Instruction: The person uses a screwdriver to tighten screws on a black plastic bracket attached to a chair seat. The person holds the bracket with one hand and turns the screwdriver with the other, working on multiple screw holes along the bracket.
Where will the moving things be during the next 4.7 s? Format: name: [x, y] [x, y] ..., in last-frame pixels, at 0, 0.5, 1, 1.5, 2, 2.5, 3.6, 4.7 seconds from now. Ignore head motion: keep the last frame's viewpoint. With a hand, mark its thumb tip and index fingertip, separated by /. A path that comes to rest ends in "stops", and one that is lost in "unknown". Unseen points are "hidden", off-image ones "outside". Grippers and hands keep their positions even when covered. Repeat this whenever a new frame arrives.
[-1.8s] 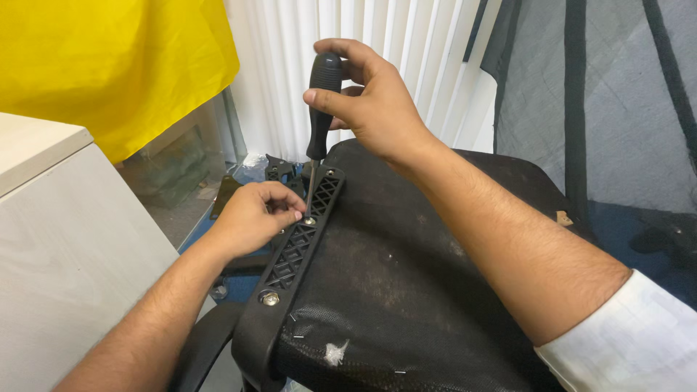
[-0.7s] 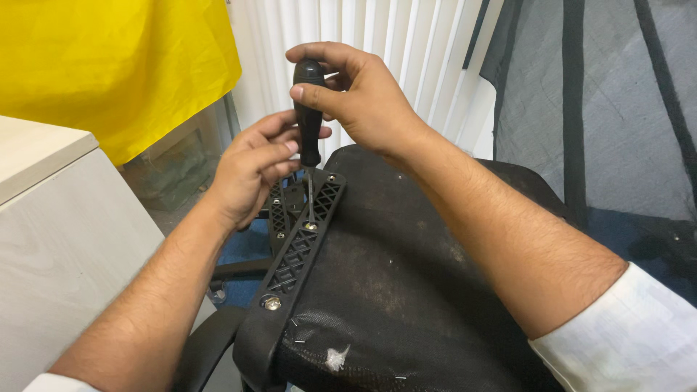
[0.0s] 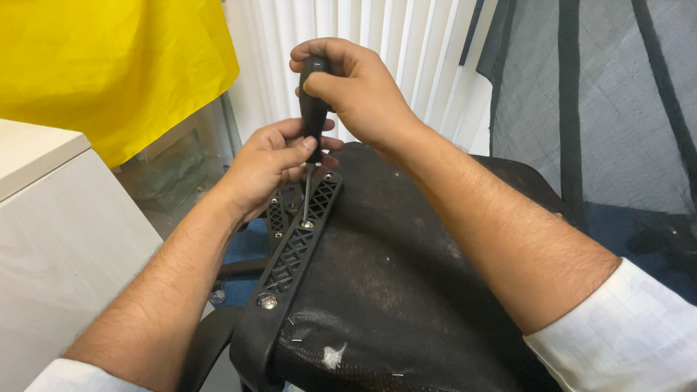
left hand: [314, 144]/[328, 127] [314, 134]/[319, 129] [310, 179]/[319, 172] [315, 182]/[314, 176] [307, 187]/[316, 182] [311, 193]/[306, 185] [309, 190]/[305, 180] [313, 187]/[308, 175]
right hand: [307, 78]/[291, 50] [290, 85]/[279, 53] [290, 84]/[292, 58] [289, 89]/[291, 46] [281, 92]/[283, 58] [280, 91]/[288, 55] [278, 92]/[277, 56] [275, 80]/[272, 52]

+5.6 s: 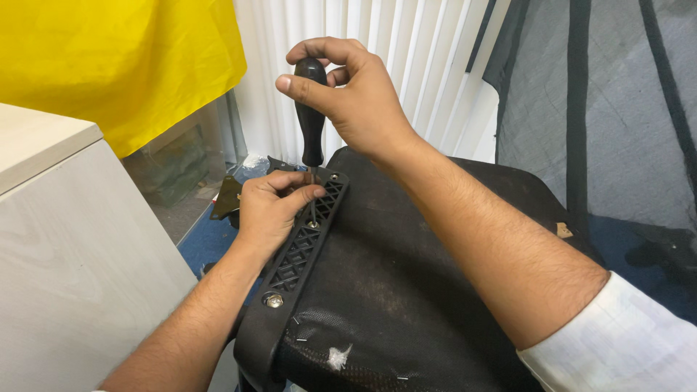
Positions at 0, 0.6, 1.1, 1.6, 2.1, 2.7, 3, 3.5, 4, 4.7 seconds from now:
right hand: [287, 90]/[294, 63] [293, 88]/[293, 64] [293, 78]/[295, 68] [298, 77]/[296, 62] [291, 82]/[294, 61] [293, 90]/[294, 58] [295, 75]/[290, 49] [295, 75]/[292, 49] [294, 74]/[292, 47] [312, 77]/[298, 56]

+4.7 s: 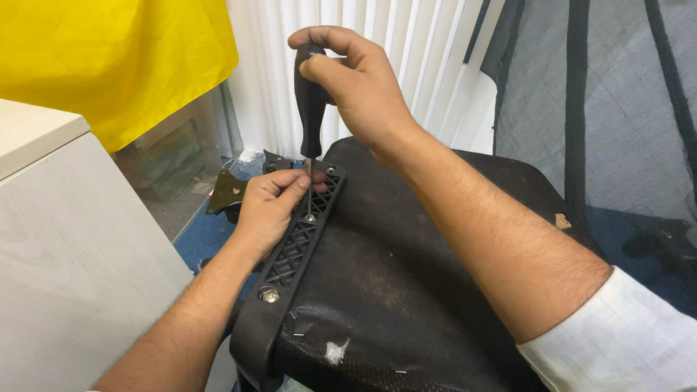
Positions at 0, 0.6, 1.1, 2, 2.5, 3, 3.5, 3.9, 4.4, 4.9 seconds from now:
right hand: [306, 68]/[293, 45] [288, 78]/[293, 55] [293, 74]/[296, 51] [303, 67]/[284, 45] [298, 72]/[283, 47] [297, 69]/[283, 46] [297, 70]/[293, 43] [292, 77]/[289, 46] stops

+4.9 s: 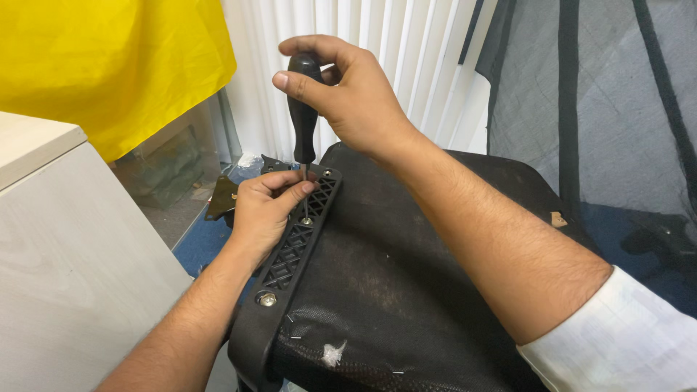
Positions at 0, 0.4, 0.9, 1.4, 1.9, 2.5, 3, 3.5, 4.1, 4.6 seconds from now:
left hand: [311, 186]/[314, 177] [314, 191]/[311, 178] [304, 180]/[313, 177] [309, 186]/[305, 176] [299, 174]/[315, 175] [311, 183]/[311, 176] [315, 186]/[307, 181] [305, 169]/[304, 161] [308, 165]/[309, 155] [292, 147]/[321, 148]
right hand: [282, 83]/[283, 54] [283, 88]/[284, 57] [280, 87]/[281, 57] [275, 87]/[274, 58] [297, 70]/[278, 55] [276, 82]/[274, 62] [294, 82]/[277, 61] [300, 75]/[282, 53] [295, 74]/[284, 54] [286, 76]/[277, 36]

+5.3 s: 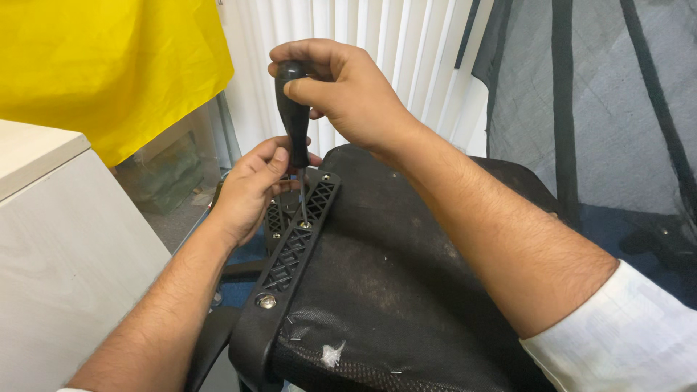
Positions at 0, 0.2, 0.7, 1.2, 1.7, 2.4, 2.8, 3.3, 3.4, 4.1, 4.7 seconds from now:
black-handled screwdriver: [297, 142] [299, 142] [298, 141] [304, 142] [302, 140] [304, 141] [302, 139] [304, 139] [311, 143] [361, 164] [372, 194]
left hand: [286, 148]/[307, 144] [298, 161]/[313, 152] [295, 170]/[309, 154] [303, 184]/[305, 170] [303, 180]/[308, 174] [311, 195]/[310, 183] [300, 195]/[310, 189] [303, 198]/[302, 189] [305, 201]/[299, 191] [293, 221]/[299, 214] [298, 222]/[299, 216]
right hand: [291, 90]/[276, 57] [280, 86]/[273, 65] [296, 86]/[276, 62] [281, 86]/[275, 64] [291, 80]/[277, 62] [274, 97]/[273, 66] [294, 88]/[277, 60] [286, 97]/[279, 62] [280, 107]/[282, 76] [372, 123]/[383, 120] [407, 161]/[407, 177]

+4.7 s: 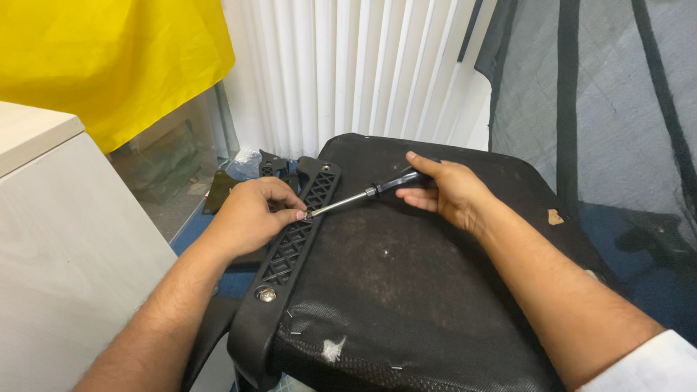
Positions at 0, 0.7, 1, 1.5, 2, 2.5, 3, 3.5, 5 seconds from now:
black-handled screwdriver: [376, 189] [383, 189] [383, 189] [380, 188] [377, 171] [376, 192] [377, 195] [382, 191] [222, 160]
silver screw: [306, 216] [307, 218] [306, 218] [306, 217] [305, 217] [304, 217] [305, 214] [306, 211] [65, 143]
left hand: [301, 215]/[301, 209] [304, 221]/[306, 211] [310, 222]/[297, 217] [307, 216]/[288, 198] [297, 214]/[300, 209] [303, 217]/[300, 208] [303, 215]/[299, 214] [304, 206]/[302, 207] [61, 155]/[54, 144]
right hand: [413, 157]/[412, 172] [418, 149]/[417, 169] [417, 147]/[416, 167] [412, 147]/[415, 166] [403, 124]/[415, 138] [408, 158]/[410, 176] [409, 167]/[406, 183] [415, 160]/[412, 176] [274, 126]/[268, 141]

